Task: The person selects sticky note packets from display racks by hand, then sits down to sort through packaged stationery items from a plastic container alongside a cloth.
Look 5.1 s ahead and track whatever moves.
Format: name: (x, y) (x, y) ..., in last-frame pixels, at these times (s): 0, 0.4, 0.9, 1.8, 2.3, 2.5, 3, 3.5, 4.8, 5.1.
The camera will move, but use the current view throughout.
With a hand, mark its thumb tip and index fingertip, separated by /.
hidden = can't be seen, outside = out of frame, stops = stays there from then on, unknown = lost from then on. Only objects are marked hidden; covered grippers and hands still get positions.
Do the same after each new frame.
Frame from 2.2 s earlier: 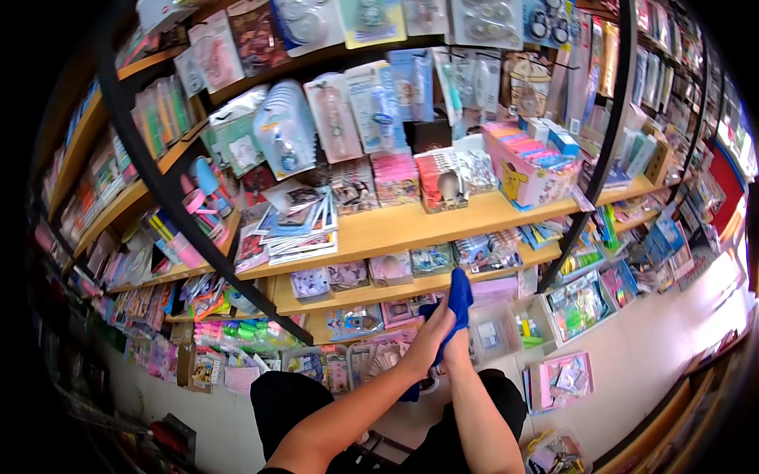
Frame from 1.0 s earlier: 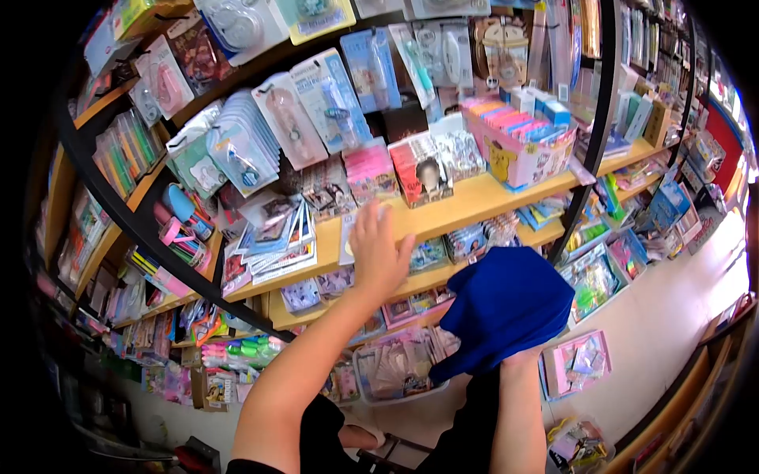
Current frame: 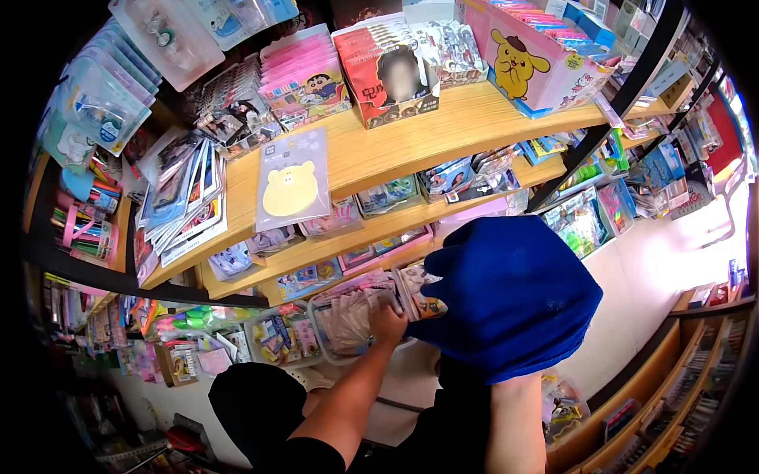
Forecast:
blue cloth: (516, 296) (493, 292) (404, 357) (394, 351) (420, 313) (390, 336) (373, 408) (407, 383) (338, 372) (384, 345)
bunch of cream sticky note packets: (385, 303) (354, 291) (264, 347) (346, 378) (379, 401) (320, 383) (224, 351) (348, 375) (301, 325) (344, 382)
left hand: (399, 312)/(389, 308) (352, 307)/(349, 300) (270, 372)/(262, 354) (340, 393)/(366, 362) (364, 413)/(380, 388) (321, 400)/(320, 369) (210, 373)/(223, 339) (312, 377)/(331, 353) (284, 366)/(328, 348) (370, 411)/(378, 389)
right hand: (557, 306)/(533, 276) (540, 285)/(508, 256) (420, 343)/(387, 305) (375, 343)/(366, 328) (417, 311)/(394, 308) (383, 325)/(352, 324) (375, 359)/(365, 350) (392, 357)/(343, 350) (319, 398)/(305, 366) (370, 357)/(372, 344)

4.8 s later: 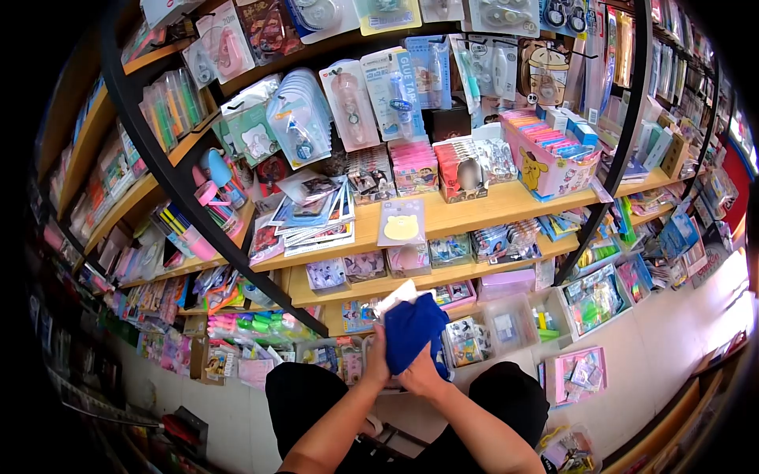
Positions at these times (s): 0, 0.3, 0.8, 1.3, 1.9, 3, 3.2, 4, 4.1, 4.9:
blue cloth: (413, 329) (443, 320) (460, 319) (419, 332) (402, 346) (492, 315) (498, 313) (526, 306) (529, 306) (502, 298)
bunch of cream sticky note packets: (394, 302) (412, 342) (399, 332) (399, 355) (359, 317) (405, 222) stops
left hand: (376, 324)/(405, 323) (428, 359)/(432, 356) (377, 335)/(392, 331) (392, 334)/(396, 331) (396, 319)/(418, 321) (397, 210)/(384, 210) (418, 241)/(403, 218) (437, 331)/(433, 315) (430, 353)/(424, 343) (438, 362)/(432, 362)
right hand: (393, 350)/(393, 321) (434, 326)/(436, 320) (457, 305)/(454, 301) (410, 339)/(404, 327) (386, 367)/(377, 352) (524, 288)/(501, 276) (526, 287)/(502, 274) (566, 294)/(545, 271) (568, 296)/(548, 274) (540, 294)/(519, 276)

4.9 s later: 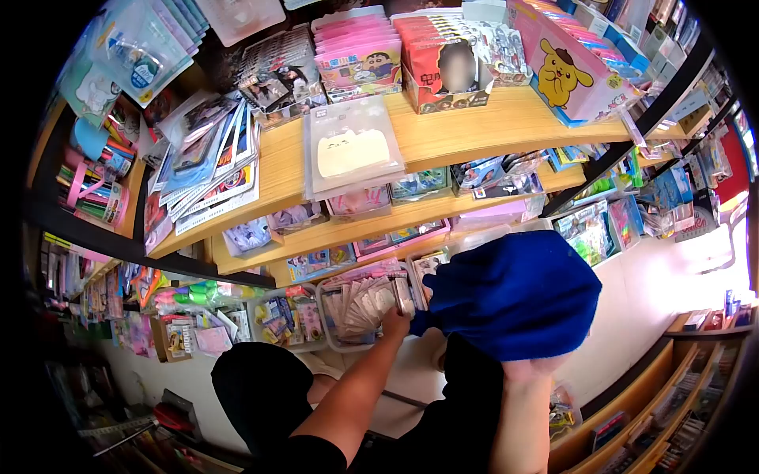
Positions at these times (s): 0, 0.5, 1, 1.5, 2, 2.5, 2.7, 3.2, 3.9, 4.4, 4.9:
blue cloth: (516, 296) (439, 304) (338, 374) (397, 304) (370, 342) (369, 369) (341, 370) (337, 371) (393, 337) (377, 384) (370, 335)
bunch of cat and dog sticky note packets: (402, 296) (355, 306) (290, 350) (354, 369) (304, 350) (306, 340) (301, 326) (297, 306) (298, 340) (300, 329) (328, 339)
left hand: (407, 313)/(401, 313) (349, 333)/(350, 311) (278, 354)/(333, 330) (342, 383)/(348, 358) (273, 358)/(273, 330) (289, 345)/(277, 319) (343, 351)/(336, 327) (310, 323)/(324, 304) (266, 339)/(281, 318) (267, 330)/(278, 315) (325, 357)/(349, 341)
right hand: (578, 301)/(546, 261) (433, 299)/(416, 275) (323, 401)/(307, 377) (389, 315)/(378, 317) (349, 332)/(339, 318) (341, 375)/(330, 350) (330, 386)/(317, 368) (326, 400)/(320, 388) (380, 347)/(368, 329) (363, 362)/(351, 354) (349, 363)/(349, 333)

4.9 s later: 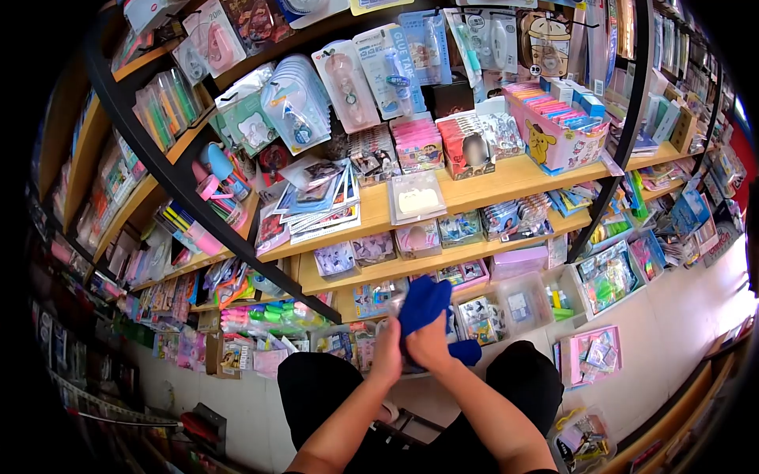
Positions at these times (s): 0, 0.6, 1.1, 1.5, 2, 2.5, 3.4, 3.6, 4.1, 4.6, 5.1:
blue cloth: (423, 307) (427, 299) (435, 328) (401, 327) (428, 321) (431, 314) (462, 272) (457, 290) (521, 299) (496, 285) (474, 280)
bunch of cat and dog sticky note packets: (395, 314) (389, 319) (406, 342) (353, 304) (374, 252) (423, 193) stops
sheep sticky note packet: hidden hidden hidden hidden hidden hidden hidden hidden hidden (438, 321) (428, 309)
left hand: (393, 320)/(409, 316) (374, 316)/(382, 314) (408, 332)/(416, 330) (351, 300)/(369, 299) (356, 236)/(352, 231) (416, 185)/(397, 179) (468, 297)/(467, 288) (492, 324)/(495, 315) (422, 343)/(418, 340) (441, 333)/(441, 324) (430, 325)/(420, 317)
right hand: (408, 326)/(410, 307) (437, 295)/(423, 292) (409, 318)/(401, 325) (391, 345)/(384, 349) (444, 301)/(424, 302) (448, 297)/(430, 296) (477, 280)/(461, 272) (468, 291)/(459, 288) (511, 283)/(508, 282) (487, 277)/(489, 271) (458, 269)/(457, 265)

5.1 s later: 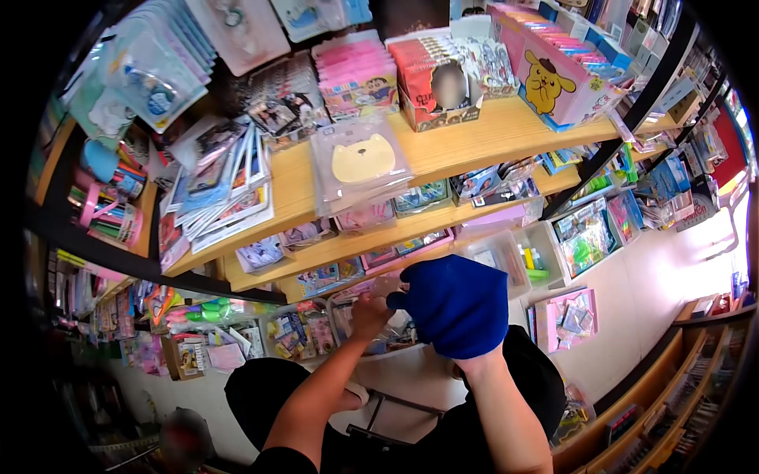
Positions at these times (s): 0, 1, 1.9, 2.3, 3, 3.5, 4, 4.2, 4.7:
blue cloth: (457, 303) (417, 320) (403, 334) (388, 345) (443, 312) (437, 317) (462, 313) (473, 308) (494, 286)
sheep sticky note packet: (384, 288) (397, 370) (356, 337) (363, 317) (385, 356) (359, 155) (368, 159) stops
left hand: (390, 309)/(376, 297) (386, 377)/(403, 355) (363, 336)/(348, 304) (316, 332)/(376, 316) (355, 364)/(383, 329) (349, 149)/(309, 137) (374, 306)/(358, 294) (381, 332)/(372, 319) (400, 325)/(384, 303)
right hand: (432, 287)/(429, 278) (430, 296)/(419, 304) (399, 335)/(378, 326) (364, 389)/(350, 368) (458, 289)/(429, 295) (457, 287)/(437, 298) (489, 280)/(461, 280) (502, 282)/(474, 278) (522, 276)/(497, 262)

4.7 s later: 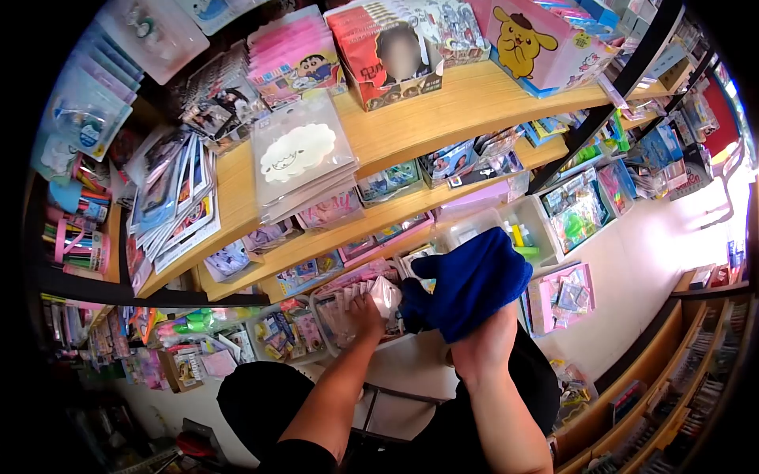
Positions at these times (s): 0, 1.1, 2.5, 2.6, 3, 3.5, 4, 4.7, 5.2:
blue cloth: (472, 284) (386, 331) (351, 394) (351, 394) (415, 364) (494, 329) (521, 310) (479, 302) (451, 296)
sheep sticky note packet: (384, 296) hidden (258, 240) (279, 155) (278, 110) (280, 151) stops
left hand: (385, 318)/(366, 296) (340, 369)/(376, 344) (301, 286)/(224, 219) (313, 193)/(254, 121) (323, 82)/(277, 73) (379, 322)/(372, 312) (394, 314)/(382, 302) (383, 314)/(372, 298) (378, 317)/(369, 299)
right hand: (504, 272)/(474, 256) (360, 363)/(365, 354) (381, 353)/(328, 361) (381, 350)/(327, 359) (491, 311)/(411, 305) (541, 302)/(521, 281) (556, 297)/(519, 273) (506, 281)/(473, 263) (470, 287)/(450, 270)

